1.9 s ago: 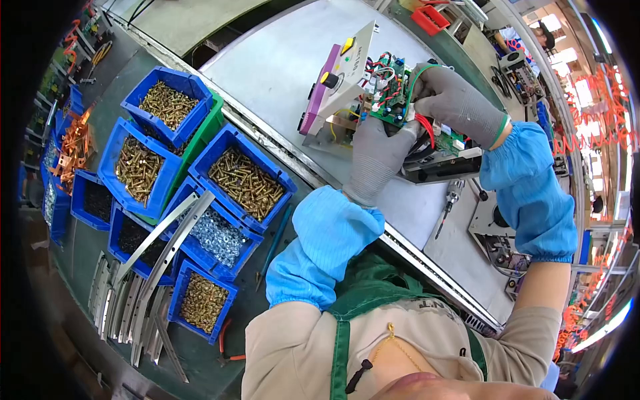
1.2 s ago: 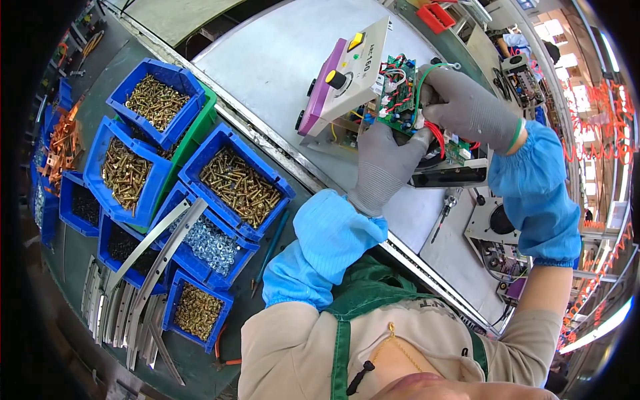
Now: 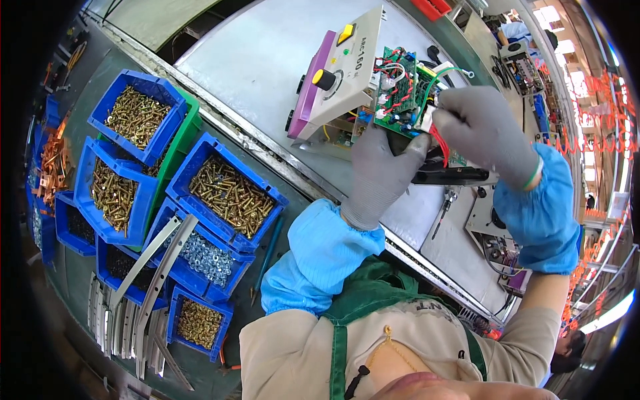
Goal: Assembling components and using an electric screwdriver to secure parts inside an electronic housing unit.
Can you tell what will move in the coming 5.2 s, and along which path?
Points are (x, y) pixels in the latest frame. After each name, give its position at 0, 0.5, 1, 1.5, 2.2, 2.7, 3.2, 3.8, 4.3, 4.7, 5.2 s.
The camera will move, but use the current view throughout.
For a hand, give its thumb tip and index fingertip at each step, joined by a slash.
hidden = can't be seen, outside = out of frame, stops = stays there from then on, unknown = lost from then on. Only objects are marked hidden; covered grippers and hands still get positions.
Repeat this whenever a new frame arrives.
open welder housing unit with purple panel: (400, 110) (402, 111) (401, 111) (401, 114) (404, 113) (401, 114) (396, 112) (388, 114) (396, 118) (411, 125) (411, 125)
left hand: (422, 140)/(409, 118) (426, 141)/(412, 122) (427, 128)/(413, 120) (424, 132)/(413, 124) (427, 131)/(414, 127) (424, 131)/(418, 126) (420, 136)/(407, 130) (400, 130)/(402, 129) (382, 130)/(365, 96) (302, 169)/(303, 142) (374, 235)/(373, 218)
right hand: (441, 114)/(450, 119) (433, 111)/(443, 113) (429, 109)/(434, 109) (427, 116)/(433, 111) (429, 115)/(437, 122) (430, 117)/(436, 111) (420, 109)/(430, 105) (409, 125)/(415, 115) (415, 106)/(416, 108) (522, 149)/(521, 141) (451, 192)/(449, 182)

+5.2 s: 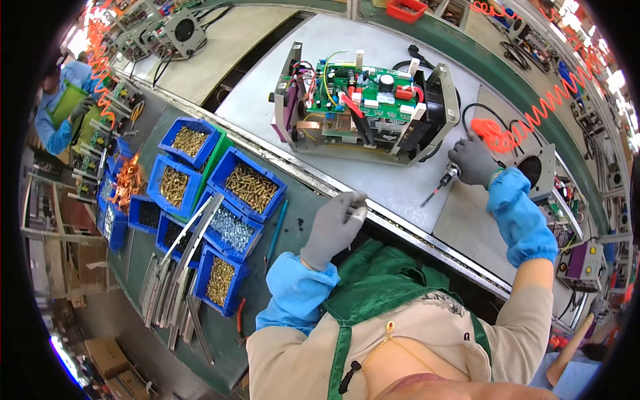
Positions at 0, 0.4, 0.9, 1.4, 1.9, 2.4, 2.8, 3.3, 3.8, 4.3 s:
open welder housing unit with purple panel: (365, 108) (365, 108) (365, 108) (365, 108) (365, 108) (365, 108) (365, 108) (365, 108) (365, 108) (353, 101)
silver powered screwdriver: (455, 170) (416, 230) (410, 267) (409, 269) (411, 266) (419, 268) (420, 262) (428, 263) (476, 269) (484, 267)
long brass screw: hidden hidden hidden hidden hidden (310, 175) (364, 175) (375, 177) (428, 162) (448, 152)
left hand: (360, 207)/(361, 195) (390, 190)/(415, 190) (340, 223)/(337, 206) (242, 198)/(238, 193) (261, 188)/(258, 179) (306, 166)/(306, 148) (355, 166)/(359, 157) (366, 163)/(371, 156) (358, 122)/(315, 98) (322, 105)/(270, 70)
right hand: (462, 170)/(457, 161) (449, 222)/(443, 205) (448, 233)/(416, 245) (434, 270)/(413, 246) (428, 273)/(412, 245) (430, 291)/(420, 234) (420, 290)/(418, 235) (421, 289)/(423, 231) (479, 284)/(450, 231) (480, 287)/(465, 227)

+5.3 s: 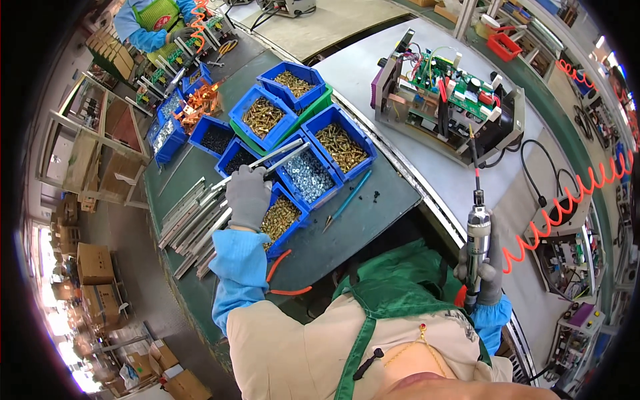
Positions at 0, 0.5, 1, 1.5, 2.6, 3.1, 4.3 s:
silver powered screwdriver: (478, 238) (495, 250) (498, 254) (511, 249) (503, 244) (496, 243) (482, 219)
long metal support bar: (250, 185) (368, 140) (397, 160) (478, 118) (463, 85) (463, 89) (461, 93)
long brass screw: (471, 131) (512, 138) (518, 145) (539, 142) (520, 136) (509, 138) (499, 120)
left hand: (268, 182)/(262, 175) (366, 137)/(369, 112) (397, 162)/(400, 156) (461, 126)/(477, 92) (458, 90)/(473, 82) (459, 94)/(474, 85) (459, 96)/(472, 87)
right hand: (485, 265)/(487, 215) (500, 284)/(508, 229) (501, 284)/(509, 235) (510, 283)/(522, 231) (509, 281)/(509, 226) (506, 277)/(500, 226) (497, 232)/(493, 198)

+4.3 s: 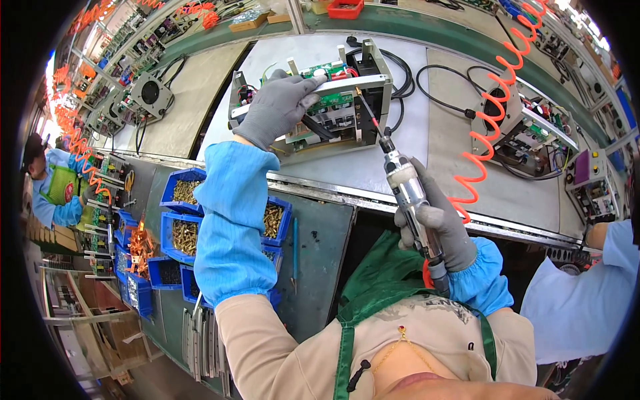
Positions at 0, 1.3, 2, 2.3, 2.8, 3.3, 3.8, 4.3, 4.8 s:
silver powered screwdriver: (409, 195) (424, 177) (434, 170) (427, 173) (427, 179) (425, 176) (423, 179) (421, 183) (417, 182)
long metal support bar: (315, 92) (322, 90) (328, 92) (328, 92) (328, 92) (328, 92) (328, 92) (363, 77) (365, 78)
left hand: (314, 96)/(321, 78) (281, 116)/(275, 102) (256, 259)/(248, 253) (256, 257)/(250, 254) (303, 122)/(305, 115) (358, 78)/(362, 75) (355, 81)/(361, 76) (359, 87)/(364, 77) (360, 91)/(368, 67)
right hand: (428, 202)/(410, 163) (442, 184)/(424, 146) (456, 173)/(428, 156) (446, 179)/(426, 148) (445, 190)/(426, 150) (446, 192)/(424, 154) (445, 194)/(424, 154) (435, 199)/(424, 151) (422, 202)/(419, 147)

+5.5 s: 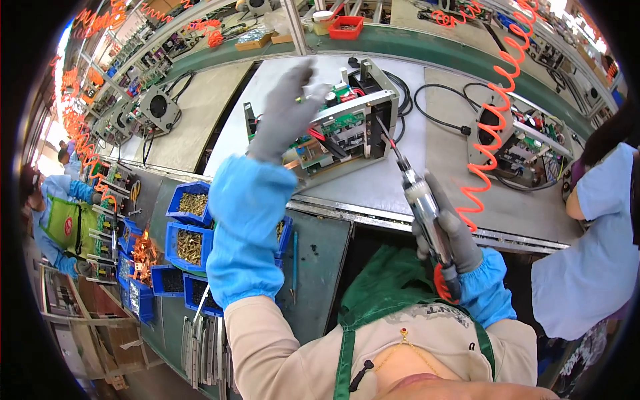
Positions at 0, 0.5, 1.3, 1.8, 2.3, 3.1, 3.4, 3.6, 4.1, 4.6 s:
silver powered screwdriver: (422, 208) (413, 241) (405, 250) (401, 249) (406, 259) (417, 254) (413, 254) (419, 247) (437, 231) (397, 219)
long brass screw: hidden hidden hidden (329, 201) (332, 204) (343, 192) (338, 193) (347, 181) (374, 146) (333, 136)
left hand: (325, 92)/(310, 64) (201, 226)/(206, 216) (269, 217)/(269, 213) (327, 206)/(331, 191) (318, 200)/(324, 190) (248, 258)/(243, 259) (259, 266)/(252, 265) (243, 245)/(239, 244) (247, 129)/(248, 125) (252, 131)/(255, 130)
right hand: (437, 215)/(427, 181) (419, 233)/(410, 216) (423, 274)/(402, 222) (419, 282)/(396, 226) (421, 290)/(399, 236) (435, 280)/(410, 229) (430, 281)/(407, 228) (438, 276)/(413, 225) (451, 263)/(430, 206) (406, 251)/(398, 194)

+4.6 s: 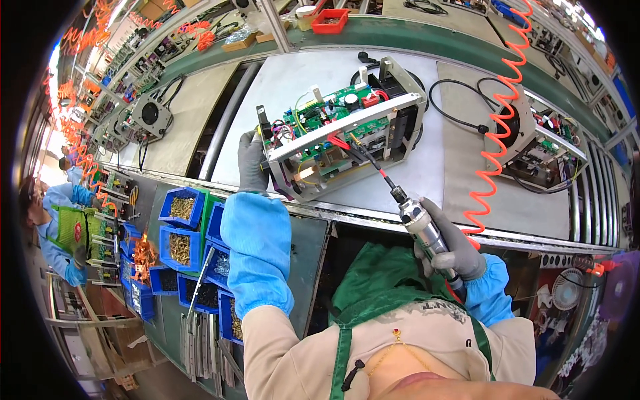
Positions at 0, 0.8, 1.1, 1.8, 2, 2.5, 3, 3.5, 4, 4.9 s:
silver powered screwdriver: (423, 228) (405, 240) (394, 239) (371, 239) (368, 236) (376, 225) (381, 224) (377, 225) (368, 224) (363, 224)
left hand: (260, 132)/(263, 130) (269, 133)/(273, 133) (271, 124)/(276, 123) (303, 109)/(304, 104) (320, 120)/(322, 116) (327, 112)/(333, 108) (343, 112)/(348, 111) (337, 117)/(346, 113) (331, 132)/(344, 114) (334, 130)/(344, 113)
right hand: (435, 264)/(421, 200) (414, 268)/(416, 208) (385, 276)/(407, 206) (379, 245)/(392, 198) (363, 244)/(387, 196) (368, 248)/(390, 194) (377, 256)/(393, 197) (372, 256)/(390, 198) (362, 255)/(381, 196) (355, 256)/(376, 195)

